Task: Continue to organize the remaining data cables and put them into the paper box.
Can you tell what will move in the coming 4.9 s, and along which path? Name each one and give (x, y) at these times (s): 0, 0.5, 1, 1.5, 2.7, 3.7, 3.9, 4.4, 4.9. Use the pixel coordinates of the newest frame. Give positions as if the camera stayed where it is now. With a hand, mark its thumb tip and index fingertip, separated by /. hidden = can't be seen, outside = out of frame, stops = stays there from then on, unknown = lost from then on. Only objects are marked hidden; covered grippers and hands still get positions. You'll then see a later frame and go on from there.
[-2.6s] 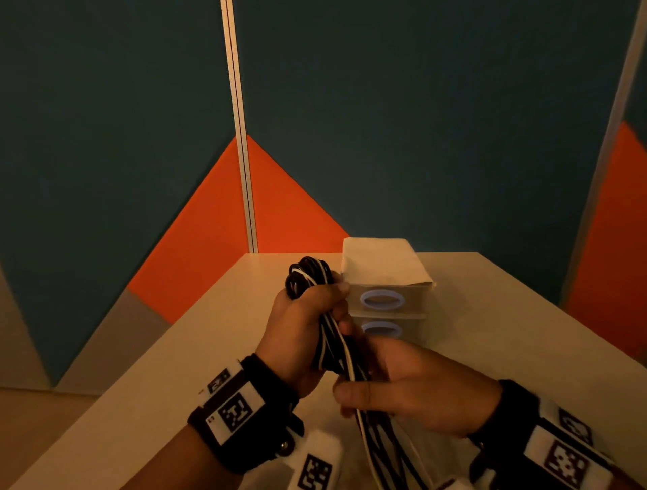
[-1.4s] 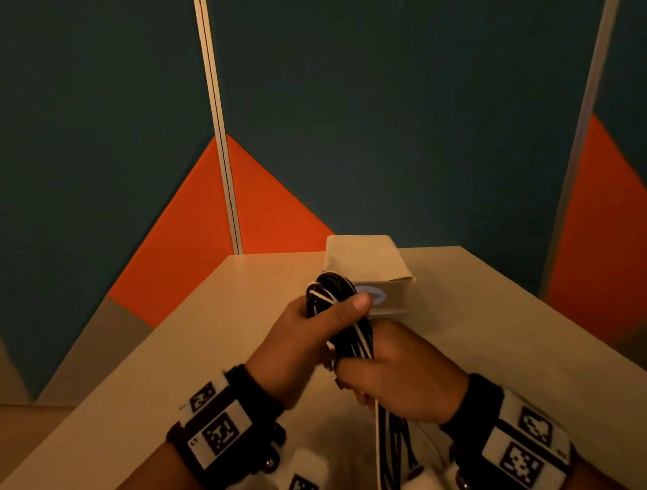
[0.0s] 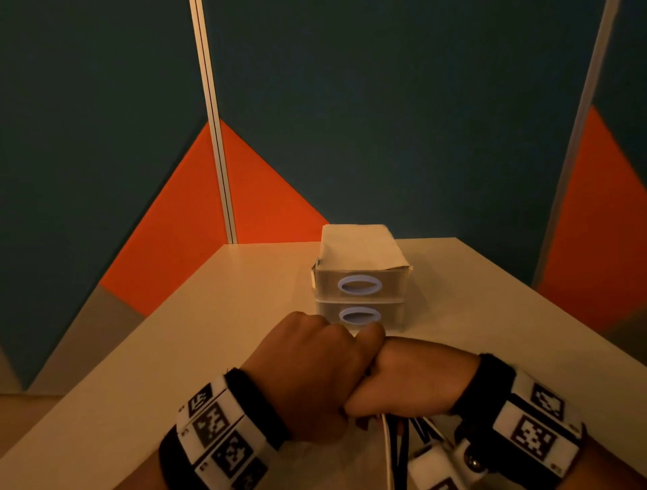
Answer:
bundle of black and white data cables: (396, 429) (345, 352) (329, 331) (325, 302) (325, 326) (334, 346) (335, 353) (318, 330) (303, 322)
left hand: (354, 393)/(368, 334) (328, 356)/(322, 336) (332, 338)/(315, 318) (346, 337)/(326, 317) (348, 296)/(350, 311) (378, 322)/(384, 292) (373, 333)/(382, 306) (346, 303)/(343, 305) (329, 288)/(325, 288)
right hand: (341, 408)/(352, 415) (330, 394)/(318, 377) (345, 322)/(353, 346) (345, 303)/(339, 343) (342, 329)/(340, 337) (347, 315)/(355, 305) (346, 318)/(364, 306) (310, 383)/(294, 353) (334, 354)/(330, 345)

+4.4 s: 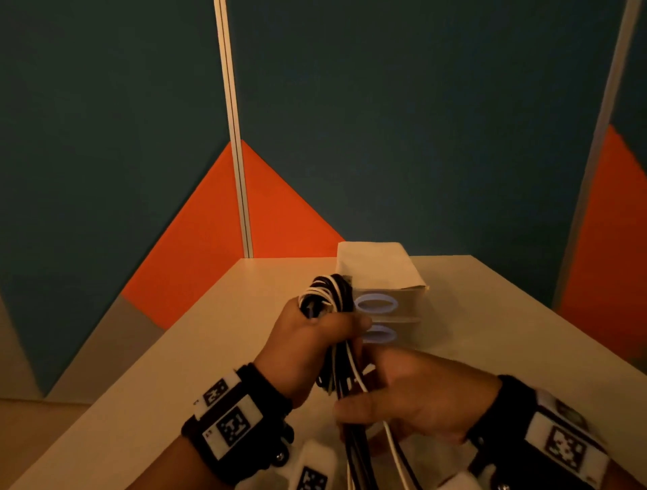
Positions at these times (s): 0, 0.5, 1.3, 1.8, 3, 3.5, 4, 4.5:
bundle of black and white data cables: (338, 349) (323, 340) (322, 327) (332, 340) (349, 350) (363, 331) (377, 331) (418, 431)
left hand: (366, 323)/(362, 324) (348, 307)/(345, 307) (351, 292)/(348, 299) (367, 305)/(346, 314) (368, 321)/(369, 314) (400, 337)/(375, 324) (377, 356)/(405, 320) (385, 368)/(423, 341)
right hand: (331, 402)/(314, 371) (354, 373)/(350, 364) (362, 353)/(365, 362) (348, 399)/(351, 408) (328, 380)/(315, 327) (349, 373)/(341, 375) (364, 388)/(366, 392) (362, 393)/(334, 380)

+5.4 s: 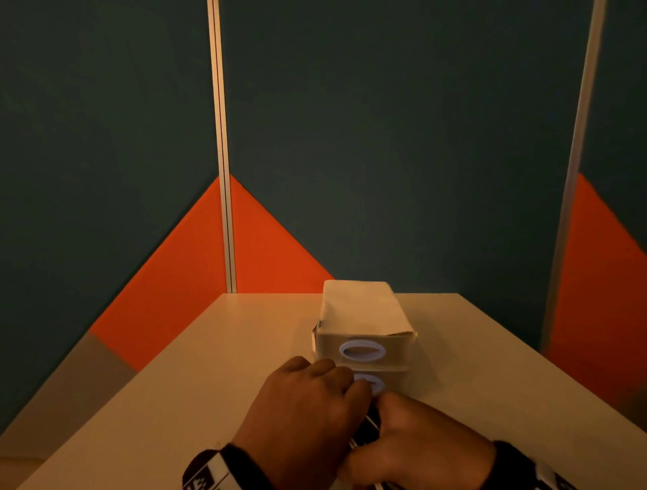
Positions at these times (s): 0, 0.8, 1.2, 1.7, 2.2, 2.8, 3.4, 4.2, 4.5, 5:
bundle of black and white data cables: (367, 424) (363, 421) (363, 415) (346, 409) (326, 375) (312, 366) (314, 375) (293, 383) (297, 386) (332, 375)
left hand: (344, 451)/(351, 420) (350, 425)/(352, 394) (356, 420)/(360, 388) (319, 398)/(324, 386) (310, 400)/(309, 381) (340, 401)/(352, 378) (367, 388)/(358, 351) (316, 358)/(325, 365) (324, 370)/(319, 376) (365, 393)/(365, 374)
right hand: (332, 463)/(346, 449) (334, 463)/(320, 374) (329, 453)/(322, 361) (324, 455)/(336, 368) (370, 370)/(359, 406) (342, 363)/(348, 440) (341, 378)/(348, 481) (311, 413)/outside (304, 421)/(308, 465) (310, 450)/(311, 345)

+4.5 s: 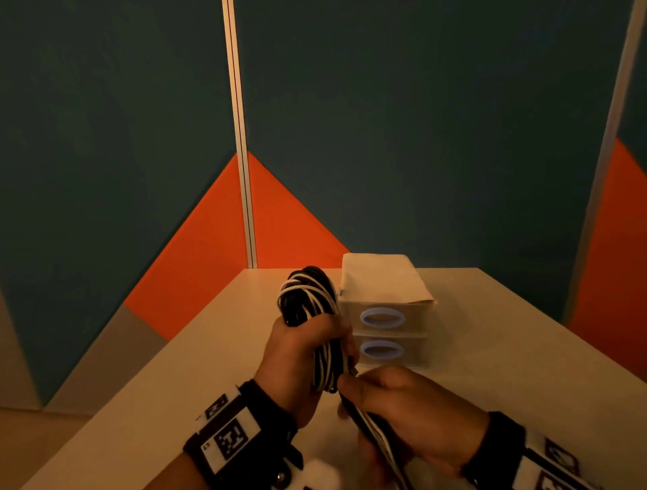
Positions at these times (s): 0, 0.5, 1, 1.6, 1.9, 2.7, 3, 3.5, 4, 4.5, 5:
bundle of black and white data cables: (323, 343) (356, 334) (366, 327) (393, 361) (401, 359) (396, 387) (394, 380) (377, 362) (350, 326) (328, 324) (359, 341)
left hand: (349, 329)/(343, 334) (388, 350)/(388, 332) (402, 326)/(392, 315) (387, 374)/(412, 309) (396, 353)/(401, 298) (384, 419)/(385, 388) (375, 412)/(385, 374) (346, 376)/(351, 359) (376, 359)/(351, 335) (362, 354)/(354, 327) (365, 383)/(349, 324)
right hand: (330, 374)/(335, 413) (336, 399)/(335, 306) (351, 371)/(334, 322) (364, 395)/(355, 397) (368, 393)/(360, 401) (372, 424)/(368, 433) (366, 411)/(362, 410) (358, 392)/(352, 344) (393, 308)/(357, 346) (370, 347)/(344, 315) (391, 324)/(365, 314)

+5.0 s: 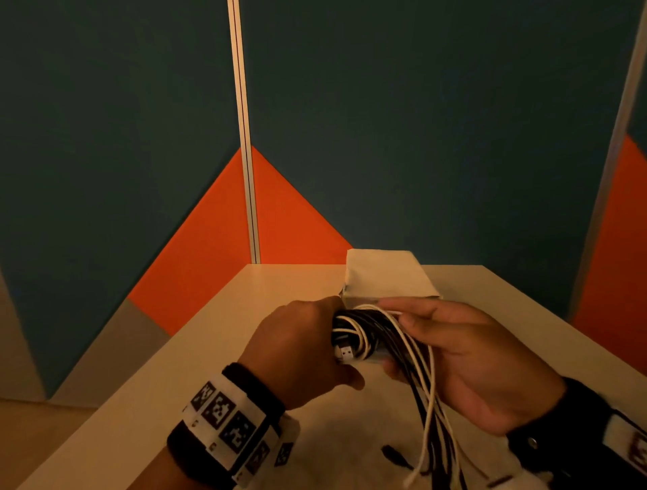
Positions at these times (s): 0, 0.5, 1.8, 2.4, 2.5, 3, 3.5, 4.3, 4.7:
bundle of black and white data cables: (366, 335) (356, 328) (346, 338) (356, 349) (360, 351) (339, 335) (343, 326) (341, 331) (367, 338)
left hand: (371, 377)/(355, 319) (381, 378)/(349, 319) (378, 350)/(387, 313) (388, 353)/(396, 328) (390, 367)/(402, 334) (370, 347)/(371, 334) (367, 328)/(349, 321) (371, 328)/(372, 320) (402, 352)/(390, 324)
right hand: (398, 318)/(373, 309) (384, 333)/(368, 306) (392, 320)/(389, 310) (383, 330)/(368, 306) (382, 335)/(366, 311) (403, 298)/(362, 321) (347, 376)/(331, 340) (350, 388)/(346, 330) (356, 391)/(334, 338)

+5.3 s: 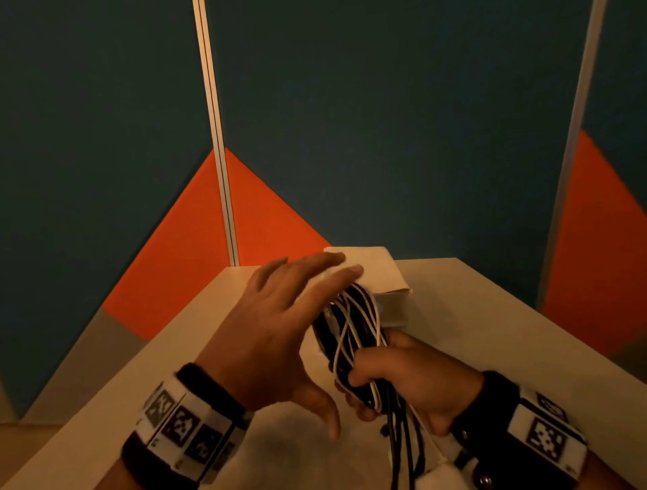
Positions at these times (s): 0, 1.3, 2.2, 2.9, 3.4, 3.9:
bundle of black and white data cables: (356, 343) (330, 339) (322, 330) (322, 349) (314, 348) (320, 356)
left hand: (348, 441)/(354, 261) (320, 355)/(309, 331) (334, 361)/(332, 334) (361, 375)/(366, 322) (356, 335)/(348, 321) (362, 343)/(358, 322)
right hand: (346, 379)/(335, 378) (319, 364)/(328, 324) (357, 324)/(342, 308) (359, 325)/(349, 315) (361, 329)/(346, 317) (359, 349)/(350, 335)

